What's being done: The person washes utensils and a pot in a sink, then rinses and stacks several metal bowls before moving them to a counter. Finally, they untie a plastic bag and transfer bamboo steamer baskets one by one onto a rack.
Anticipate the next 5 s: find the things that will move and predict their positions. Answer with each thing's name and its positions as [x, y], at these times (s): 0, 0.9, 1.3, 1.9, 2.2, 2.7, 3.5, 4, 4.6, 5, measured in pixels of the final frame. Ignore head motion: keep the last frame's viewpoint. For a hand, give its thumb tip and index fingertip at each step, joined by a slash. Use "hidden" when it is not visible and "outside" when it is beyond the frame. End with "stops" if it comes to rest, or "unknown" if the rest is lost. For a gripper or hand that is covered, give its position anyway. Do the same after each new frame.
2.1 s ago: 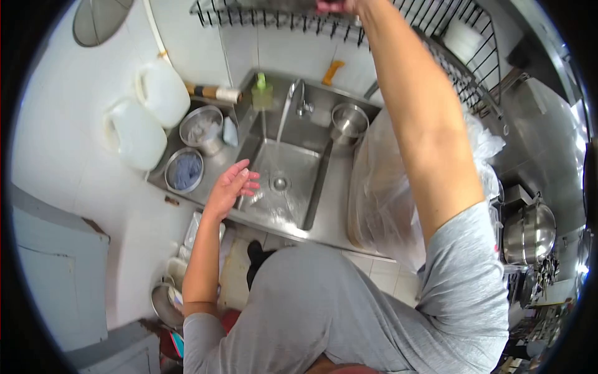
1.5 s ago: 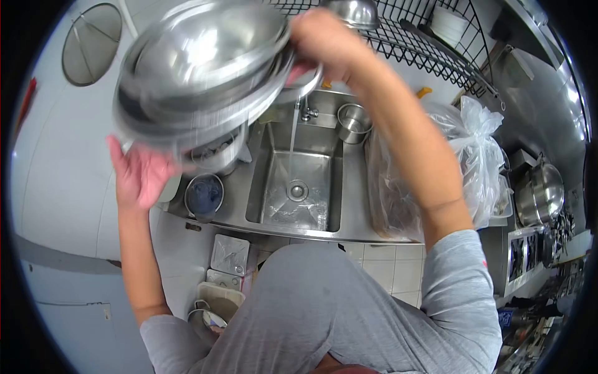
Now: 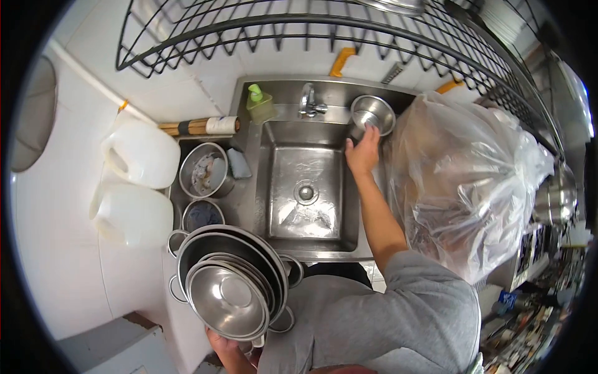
stack of steel bowls and colanders: [232, 282] [420, 318] [471, 340] [515, 331] [521, 333] [531, 324] [532, 336] [522, 344] hidden hidden
small cylindrical steel pot: [372, 118] [422, 342] [435, 373] outside [473, 369] [515, 350] [509, 354] [509, 355] hidden hidden
left hand: [218, 320]/[215, 303] [400, 335]/[406, 318] [474, 336]/[475, 334] [520, 322]/[519, 321] [527, 325]/[525, 325] [535, 317]/[534, 317] [534, 330]/[532, 332] [524, 337]/[523, 338] [515, 356]/[511, 356] [505, 356]/[497, 359]
right hand: [350, 137]/[362, 132] [410, 358]/[413, 359] outside outside outside [519, 352]/[518, 354] [516, 351]/[515, 353] [515, 340]/[513, 341] [504, 324]/[502, 323] [498, 332]/[495, 331]

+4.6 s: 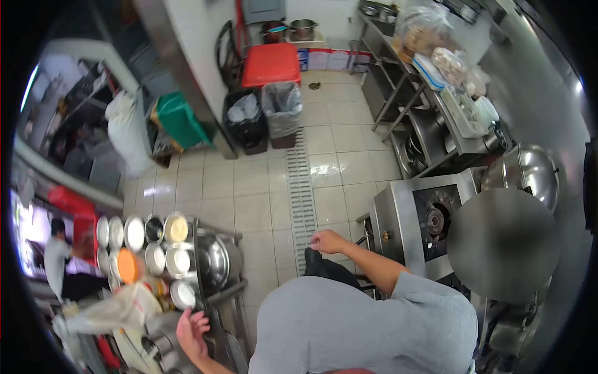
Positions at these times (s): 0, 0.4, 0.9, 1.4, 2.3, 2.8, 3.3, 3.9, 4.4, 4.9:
long metal tongs: hidden hidden hidden hidden outside outside [425, 11] [430, 17] [443, 33] [439, 34]
left hand: [185, 321]/[190, 312] [265, 163]/[258, 158] [314, 42]/[311, 40] [346, 21]/[345, 23] outside outside outside outside stops
right hand: [312, 247]/[313, 241] [331, 152]/[331, 149] [376, 126]/[377, 127] [376, 50]/[378, 53] outside/[449, 2] outside outside/[410, 2] [416, 6]/[419, 8] [430, 23]/[435, 26] [426, 24]/[431, 27]

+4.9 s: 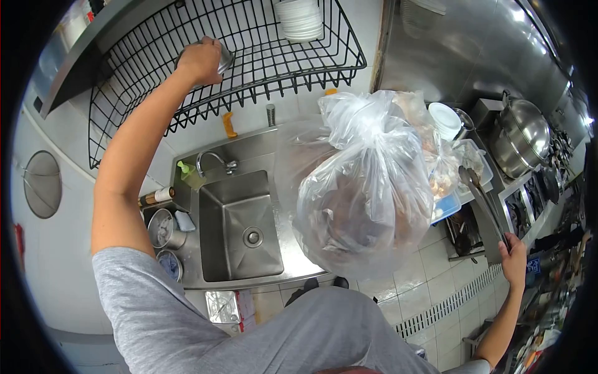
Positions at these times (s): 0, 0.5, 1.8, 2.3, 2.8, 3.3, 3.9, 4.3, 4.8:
long metal tongs: [486, 208] [497, 215] [476, 206] [488, 215] [486, 197] [498, 170] [481, 206] [499, 221] [494, 143]
steel mixing bowl: [215, 58] [188, 80] [136, 100] [131, 101] [137, 96] [133, 97] [127, 98] [124, 96] [106, 129]
left hand: [208, 78]/[213, 43] [199, 71]/[203, 53] [137, 113]/[142, 88] [122, 83]/[125, 71] [125, 103]/[128, 79] [201, 56]/[204, 34] [139, 102]/[135, 87] [129, 76]/[129, 70] [82, 134]/[72, 129]
right hand: [503, 244]/[507, 235] [510, 255]/[516, 246] [495, 249]/[500, 239] [498, 249]/[504, 243] [495, 227]/[500, 224] [487, 154]/[493, 146] [500, 222]/[506, 222] [504, 246]/[508, 250] [506, 159]/[512, 160]

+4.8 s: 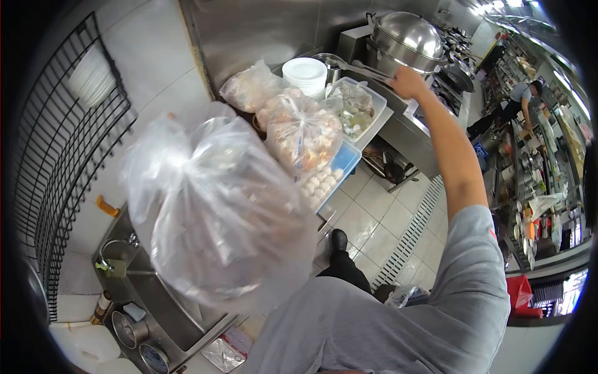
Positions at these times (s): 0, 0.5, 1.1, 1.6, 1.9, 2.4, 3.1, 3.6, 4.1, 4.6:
long metal tongs: [366, 71] [335, 59] [354, 61] [350, 52] hidden hidden hidden hidden hidden hidden
steel mixing bowl: hidden hidden [352, 172] [382, 177] [394, 174] [407, 157] [506, 184] [504, 166] [522, 166] [524, 165]
steel strainer bowl: hidden hidden [386, 152] [400, 157] [410, 157] [413, 157] [508, 188] [523, 172] [537, 169] [537, 157]
right hand: [389, 81]/[398, 78] [350, 59]/[347, 57] [370, 59]/[368, 59] [351, 38]/[349, 39] [347, 60]/[344, 59] [453, 138]/[450, 142] [514, 197]/[517, 196] [526, 179]/[527, 180] [538, 175]/[538, 177] [538, 164]/[537, 166]

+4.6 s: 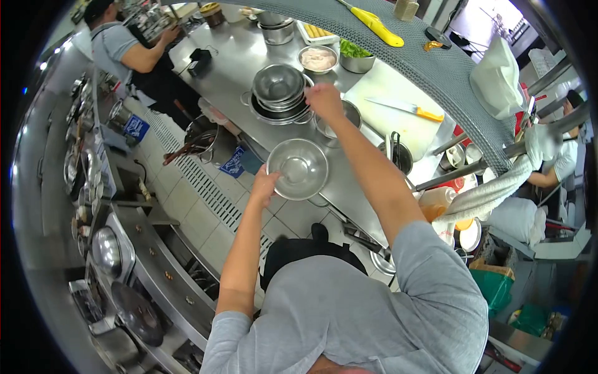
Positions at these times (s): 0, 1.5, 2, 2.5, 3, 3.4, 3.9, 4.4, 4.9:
left hand: [277, 173]/[274, 164] [378, 344]/[383, 333] outside outside outside outside outside unknown
right hand: [306, 97]/[312, 97] [348, 373]/[344, 370] [325, 364]/[322, 357] outside outside outside outside unknown

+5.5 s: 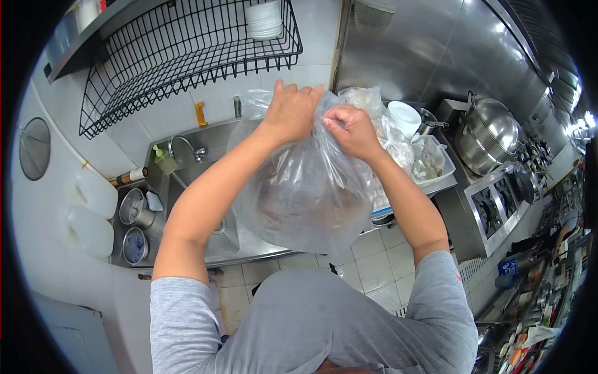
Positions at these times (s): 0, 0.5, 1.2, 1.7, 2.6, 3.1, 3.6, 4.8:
large clear plastic bag: [304, 182] [300, 173] [302, 180] [304, 175] [302, 178] [302, 172] [296, 170] [306, 178]
left hand: [306, 115]/[317, 89] [294, 98]/[305, 80] [296, 121]/[303, 87] [296, 126]/[305, 94] [296, 121]/[311, 92] [290, 115]/[306, 87] [286, 91]/[294, 74] [206, 176]/[204, 138]
right hand: [327, 122]/[329, 123] [322, 110]/[324, 103] [318, 102]/[319, 102] [324, 105]/[328, 107] [323, 120]/[328, 120] [330, 91]/[332, 92] [326, 128]/[326, 122] [403, 168]/[402, 165]

